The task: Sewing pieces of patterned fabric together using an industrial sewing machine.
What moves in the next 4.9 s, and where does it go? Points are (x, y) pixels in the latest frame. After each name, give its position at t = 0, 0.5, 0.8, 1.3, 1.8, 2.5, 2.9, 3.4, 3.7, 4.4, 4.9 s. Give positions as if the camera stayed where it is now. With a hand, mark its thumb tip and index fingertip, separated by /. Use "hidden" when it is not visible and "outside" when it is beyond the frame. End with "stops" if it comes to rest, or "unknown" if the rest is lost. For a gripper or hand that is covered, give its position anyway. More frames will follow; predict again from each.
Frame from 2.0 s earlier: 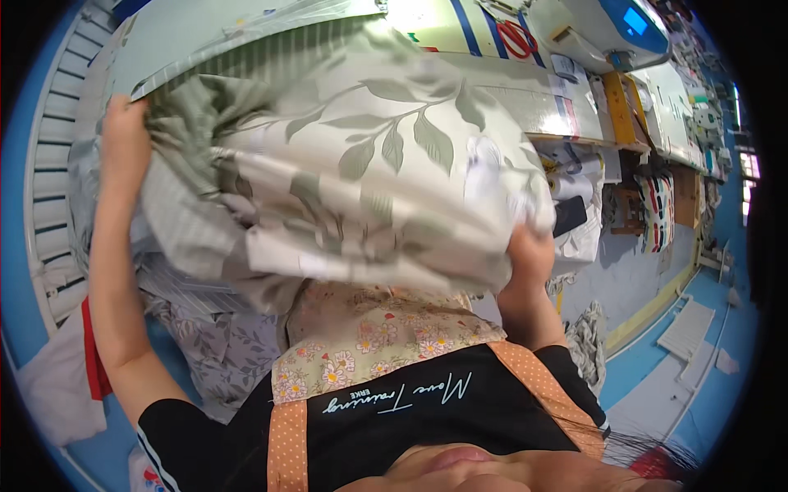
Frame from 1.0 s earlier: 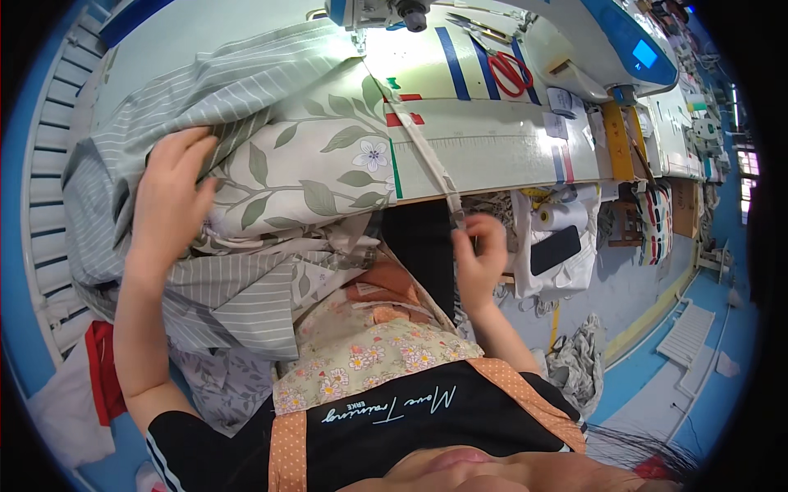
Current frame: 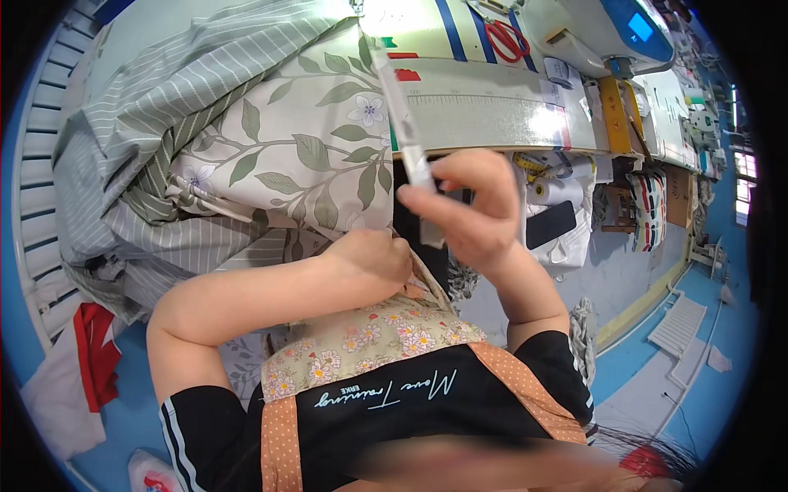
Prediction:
grey-green striped fabric: (148, 129) (148, 129) (148, 129) (148, 129) (125, 142) (223, 137) (239, 136) (243, 148) (248, 137) (259, 127) (245, 135)
leaf-print fabric: (302, 154) (301, 152) (301, 148) (298, 140) (296, 148) (393, 154) (394, 154) hidden hidden hidden hidden
narrow fabric piping strip: (404, 129) (384, 140) (383, 135) (384, 125) (387, 121) hidden hidden hidden hidden hidden hidden
left hand: (385, 274)/(383, 266) (397, 280)/(394, 272) (392, 285)/(392, 274) (381, 261)/(406, 249) (192, 128)/(183, 96) (345, 279)/(337, 267) (371, 268)/(362, 261) (349, 90)/(367, 60) (355, 90)/(378, 60) (351, 75)/(374, 49) (352, 9)/outside
right hand: (424, 208)/(408, 188) (394, 219)/(380, 211) (393, 221)/(380, 208) (387, 229)/(378, 211) (392, 223)/(384, 206) (390, 227)/(385, 215) (396, 224)/(395, 218) (401, 239)/(400, 229) (408, 234)/(410, 228) (404, 224)/(407, 216) (404, 224)/(408, 213)

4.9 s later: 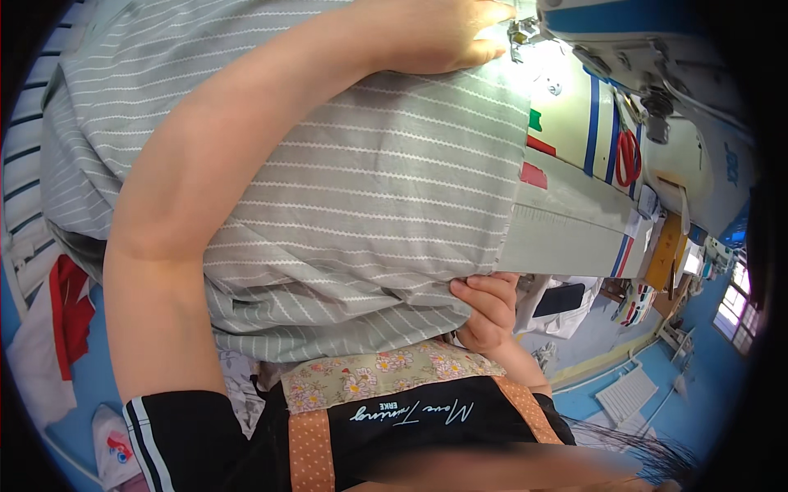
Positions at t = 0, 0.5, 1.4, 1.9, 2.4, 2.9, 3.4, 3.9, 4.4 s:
grey-green striped fabric: (302, 184) (311, 181) (321, 177) (321, 173) (331, 165) (319, 149) (244, 172) (217, 112) (237, 46)
leaf-print fabric: hidden hidden hidden hidden hidden hidden (436, 214) (382, 217) (399, 219)
narrow fabric piping strip: hidden hidden hidden hidden hidden hidden (458, 207) (457, 217) (419, 195)
left hand: (498, 41)/(513, 13) (454, 127)/(514, 107) (471, 109)/(517, 85) (480, 42)/(484, 25) (479, 37)/(496, 10) (388, 335)/(410, 316) (284, 308)/(286, 301) (203, 110)/(216, 51) (401, 215)/(446, 150)
right hand: (448, 311)/(457, 304) (446, 314)/(452, 302) (446, 312)/(455, 311) (446, 311)/(454, 302) (450, 308)/(457, 303) (445, 310)/(448, 300) (413, 298)/(412, 283) (410, 330)/(409, 320) (391, 294)/(387, 284)

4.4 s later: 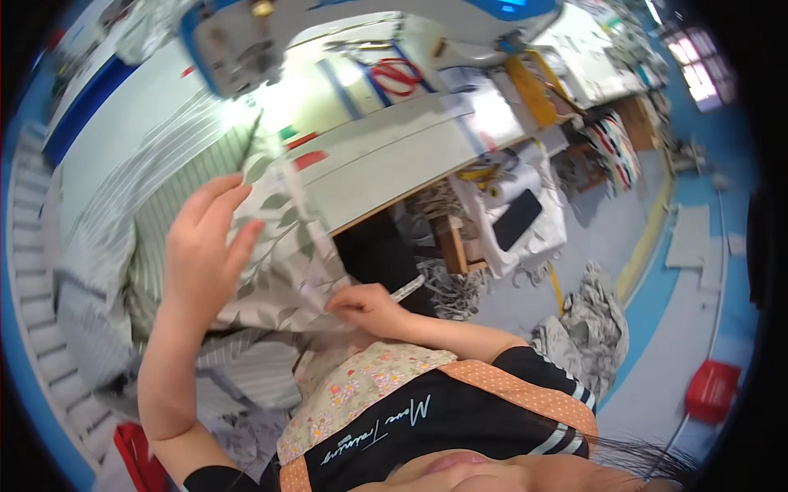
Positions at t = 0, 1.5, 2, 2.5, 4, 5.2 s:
leaf-print fabric: (281, 252) (294, 266) stops
narrow fabric piping strip: (318, 234) (333, 226) (333, 226) (333, 226) (333, 226) (313, 202)
small white label: hidden hidden hidden hidden (320, 165) (259, 133)
left hand: (250, 243)/(243, 195) (291, 226)/(283, 170) (283, 233)/(279, 173) (284, 232)/(273, 177) (309, 171)/(313, 178) (260, 176)/(244, 142)
right hand: (337, 311)/(328, 305) (528, 199)/(530, 198) (558, 95)/(560, 91) (537, 85)/(535, 81) (332, 169)/(330, 152) (281, 137)/(271, 133)

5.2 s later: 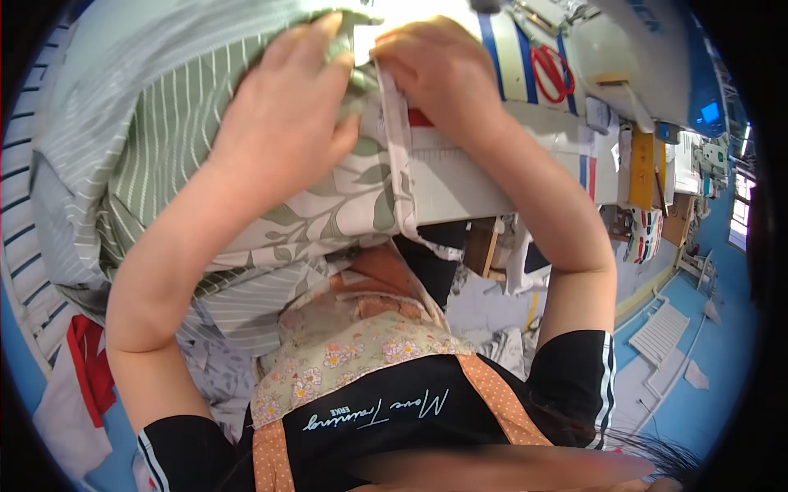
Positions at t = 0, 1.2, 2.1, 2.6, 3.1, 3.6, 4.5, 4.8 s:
grey-green striped fabric: (148, 160) (148, 160) (148, 160) (148, 160) (155, 145) (185, 141) (196, 152) (206, 148)
leaf-print fabric: (332, 203) (332, 203) (332, 203) (332, 203) (332, 203) (332, 203) (360, 222) (354, 213)
narrow fabric piping strip: (399, 166) (404, 162) (399, 155) (399, 161) (392, 161) (402, 188) (402, 203) (404, 197)
right hand: (388, 61)/(378, 50) (393, 43)/(386, 33) (397, 69)/(380, 45) (387, 82)/(377, 50) (374, 89)/(372, 56) (393, 84)/(390, 66) (407, 134)/(377, 106) (402, 125)/(370, 92)

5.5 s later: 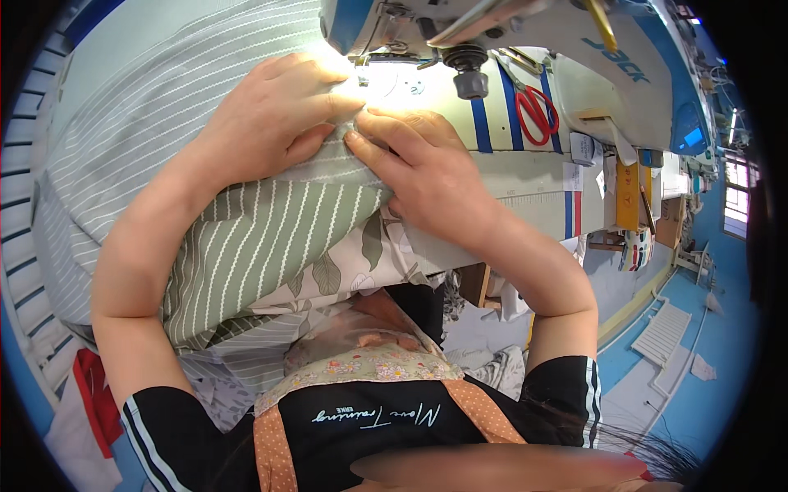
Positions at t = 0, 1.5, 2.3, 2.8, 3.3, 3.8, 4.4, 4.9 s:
grey-green striped fabric: (222, 203) (156, 207) stops
leaf-print fabric: (345, 271) (338, 251) stops
narrow fabric piping strip: (401, 252) (423, 267) (423, 267) (423, 267) (423, 267) (423, 267) (406, 220) (409, 215)
small white label with green mark: hidden hidden (581, 173) (504, 208) (402, 175) (355, 101) hidden hidden
left hand: (320, 125)/(354, 99) (319, 228)/(360, 195) (318, 225)/(356, 192) (456, 228)/(449, 207) (385, 168)/(381, 184) (330, 146)/(312, 106) (342, 161)/(346, 118) (342, 152)/(338, 103)
right hand: (393, 190)/(351, 139) (599, 184)/(603, 180) (588, 184)/(593, 181) (524, 209)/(510, 203) (423, 187)/(417, 182) (378, 117)/(376, 109) (378, 107)/(381, 102) (379, 102)/(381, 93)

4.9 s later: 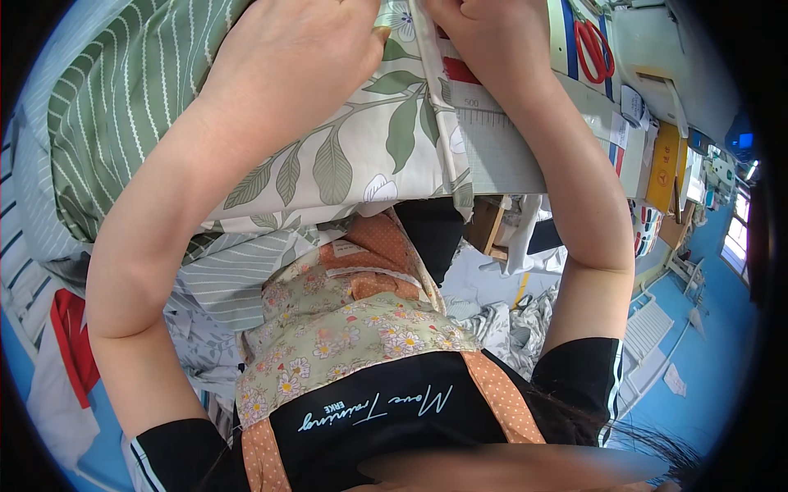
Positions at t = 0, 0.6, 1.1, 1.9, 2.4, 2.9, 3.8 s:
narrow fabric piping strip: (443, 117) (445, 112) (421, 109) (418, 101) (417, 106) (416, 107) (408, 111)
right hand: outside (448, 51)/(462, 38) (415, 176)/(448, 174) (414, 178)/(438, 181) (419, 59)/outside (417, 62)/outside (406, 66)/outside

